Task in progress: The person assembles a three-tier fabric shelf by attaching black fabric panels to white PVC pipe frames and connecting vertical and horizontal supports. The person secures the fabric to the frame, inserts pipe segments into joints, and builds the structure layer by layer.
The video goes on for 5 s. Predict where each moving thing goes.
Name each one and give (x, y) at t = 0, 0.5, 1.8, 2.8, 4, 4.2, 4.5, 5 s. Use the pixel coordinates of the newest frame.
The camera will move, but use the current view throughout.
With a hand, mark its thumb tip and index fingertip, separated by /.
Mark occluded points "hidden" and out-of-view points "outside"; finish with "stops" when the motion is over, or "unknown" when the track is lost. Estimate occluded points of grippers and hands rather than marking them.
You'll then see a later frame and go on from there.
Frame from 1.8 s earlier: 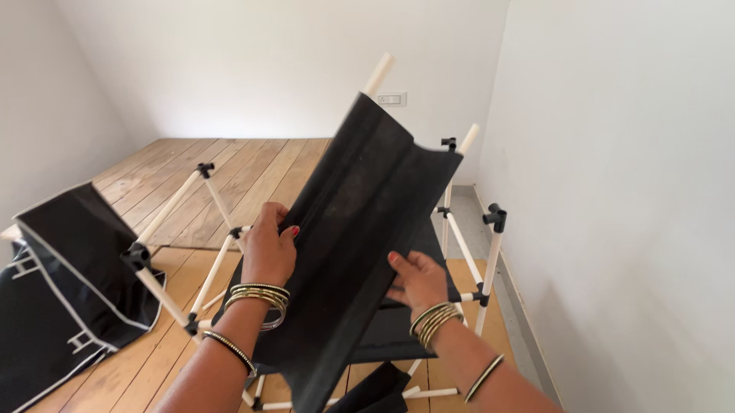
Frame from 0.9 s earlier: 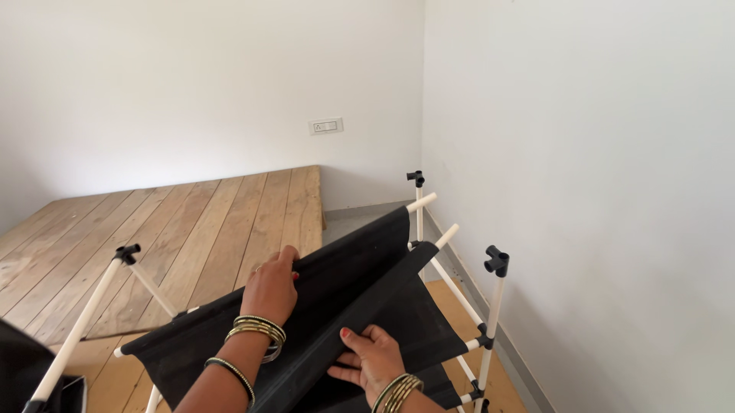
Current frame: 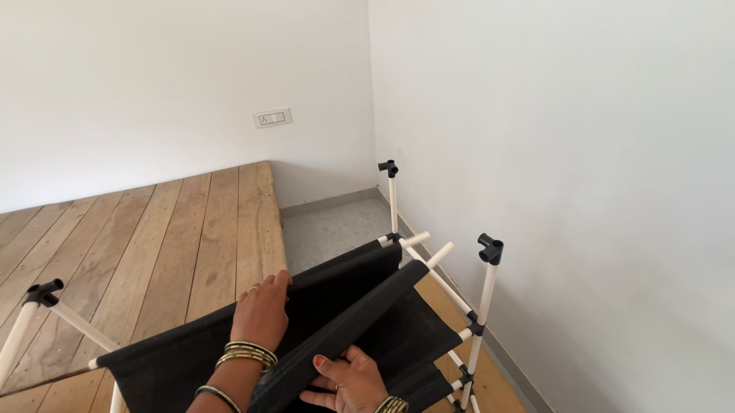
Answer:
black fabric shelf panel with white pipes: (312, 321) (312, 311) (299, 342) (294, 341) (315, 351) (317, 348) (324, 347) (323, 340)
left hand: (281, 300)/(285, 286) (280, 291)/(286, 278) (381, 301)/(385, 276) (360, 286)/(384, 250) (403, 286)/(407, 258) (400, 286)/(408, 258) (407, 288)/(411, 259) (427, 268)/(413, 276)
right hand: (320, 356)/(319, 352) (318, 339)/(317, 333) (339, 340)/(331, 337) (457, 243)/(453, 220) (460, 248)/(445, 239) (459, 248)/(446, 244) (452, 251)/(444, 255) (456, 248)/(445, 254)

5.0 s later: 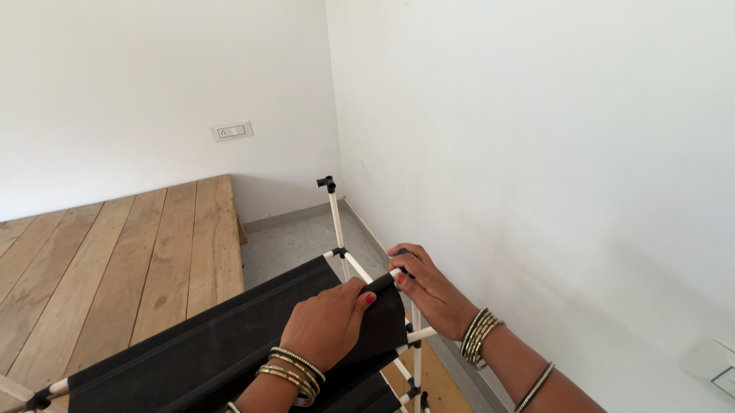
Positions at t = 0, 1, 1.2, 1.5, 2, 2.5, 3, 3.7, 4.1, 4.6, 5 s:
black fabric shelf panel with white pipes: (258, 373) (338, 363) (342, 365) (274, 376) (278, 376) (335, 362) (321, 364) (320, 369) (320, 369) (290, 343) (282, 345)
left hand: (369, 293)/(357, 301) (373, 288)/(374, 300) (373, 289)/(366, 297) (380, 293)/(364, 299) (381, 296)/(367, 301) (368, 273)/(358, 298) (341, 322)/(344, 323) (350, 331)/(349, 337) (345, 332)/(347, 333) (310, 282)/(309, 271) (305, 281)/(310, 273)
right hand: (398, 273)/(390, 277) (411, 256)/(392, 250) (417, 246)/(393, 250) (412, 252)/(395, 253) (412, 253)/(395, 255) (413, 254)/(395, 253) (414, 249)/(395, 250) (414, 249)/(395, 248) (417, 251)/(397, 251) (429, 251)/(408, 254) (385, 237)/(388, 227)

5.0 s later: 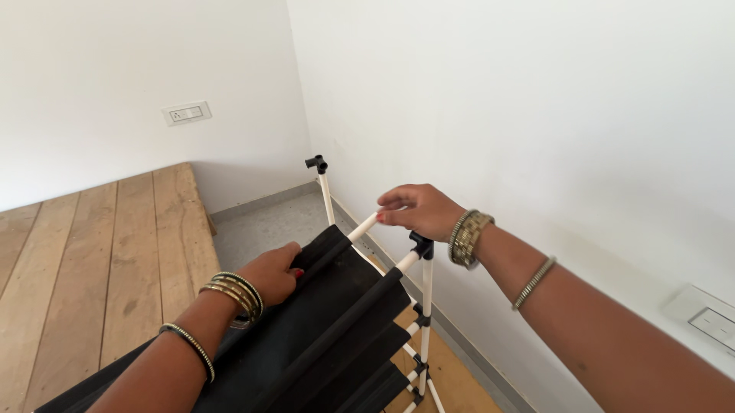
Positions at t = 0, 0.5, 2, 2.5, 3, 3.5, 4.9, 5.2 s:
black fabric shelf panel with white pipes: (276, 344) (274, 344) (257, 318) (254, 314) (259, 310) (260, 307) (231, 320) (219, 334)
left hand: (294, 273)/(298, 263) (286, 263)/(289, 263) (265, 223)/(262, 220) (255, 218)/(253, 220) (264, 221)/(263, 221) (270, 225)/(269, 224) (229, 237)/(217, 217) (206, 265)/(195, 241)
right hand: (379, 217)/(380, 206) (355, 240)/(352, 235) (317, 183)/(316, 192) (313, 188)/(305, 190) (322, 192)/(309, 199) (326, 189)/(317, 205) (287, 188)/(280, 183) (245, 227)/(243, 216)

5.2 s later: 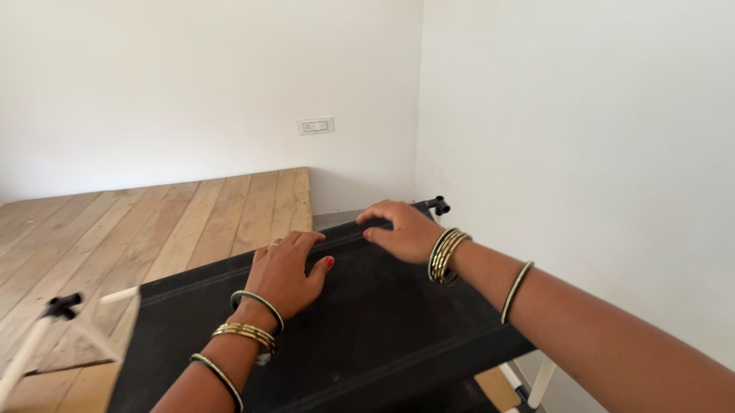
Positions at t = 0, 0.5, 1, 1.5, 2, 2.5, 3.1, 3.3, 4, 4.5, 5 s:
black fabric shelf panel with white pipes: (327, 327) (331, 322) (327, 305) (341, 301) (350, 298) (368, 304) (372, 304) (378, 305) stops
left hand: (328, 261)/(320, 238) (283, 317)/(279, 297) (220, 370)/(241, 352) outside/(187, 378) outside outside outside outside outside outside outside
right hand: (366, 233)/(362, 223) (304, 306)/(300, 290) outside/(247, 377) outside outside outside outside outside outside outside outside

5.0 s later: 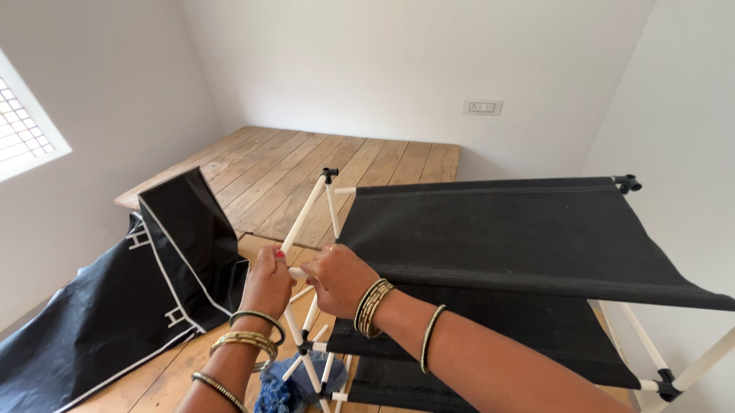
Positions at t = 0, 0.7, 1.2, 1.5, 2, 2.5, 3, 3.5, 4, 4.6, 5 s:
black fabric shelf panel with white pipes: (511, 235) (493, 235) (502, 239) (502, 239) (499, 253) (514, 264) (501, 254) (493, 249) (487, 244) (479, 238) (468, 233)
left hand: (281, 254)/(283, 253) (273, 252)/(278, 253) (290, 243)/(293, 254) (298, 211)/(298, 220) (319, 193)/(314, 189) (338, 189)/(334, 196) (332, 187)/(334, 184) (326, 189)/(332, 188) (327, 189)/(333, 189) (329, 192)/(336, 190) (320, 194)/(330, 192)
right hand: (312, 279)/(310, 279) (301, 270)/(302, 262) (341, 239)/(341, 234) (342, 213)/(342, 205) (348, 198)/(353, 192) (352, 207)/(359, 203) (354, 195)/(348, 195) (351, 189)/(344, 191) (353, 189)/(346, 192) (348, 193)/(343, 193) (353, 186)/(359, 194)

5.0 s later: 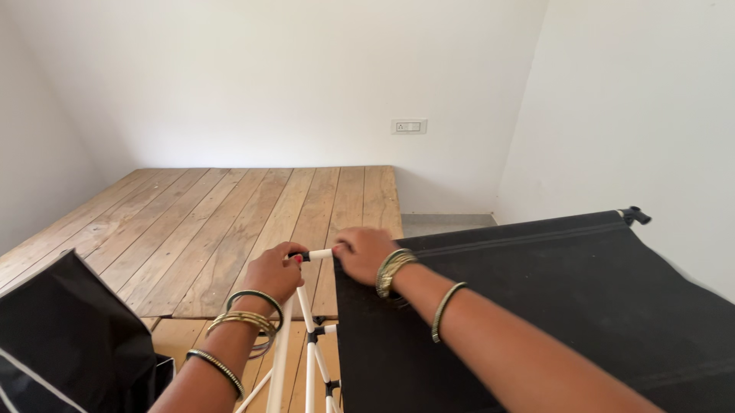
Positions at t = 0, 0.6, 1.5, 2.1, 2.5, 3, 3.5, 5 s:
left hand: (293, 264)/(304, 257) (290, 264)/(301, 253) (436, 320)/(400, 282) (449, 330)/(410, 304) (403, 357)/(387, 341) (399, 392)/(393, 361) (406, 401)/(406, 353) outside
right hand: (336, 248)/(344, 255) (349, 246)/(362, 255) (430, 293)/(439, 255) (481, 326)/(479, 284) (512, 339)/(497, 302) (524, 356)/(508, 327) (533, 355)/(517, 327) outside

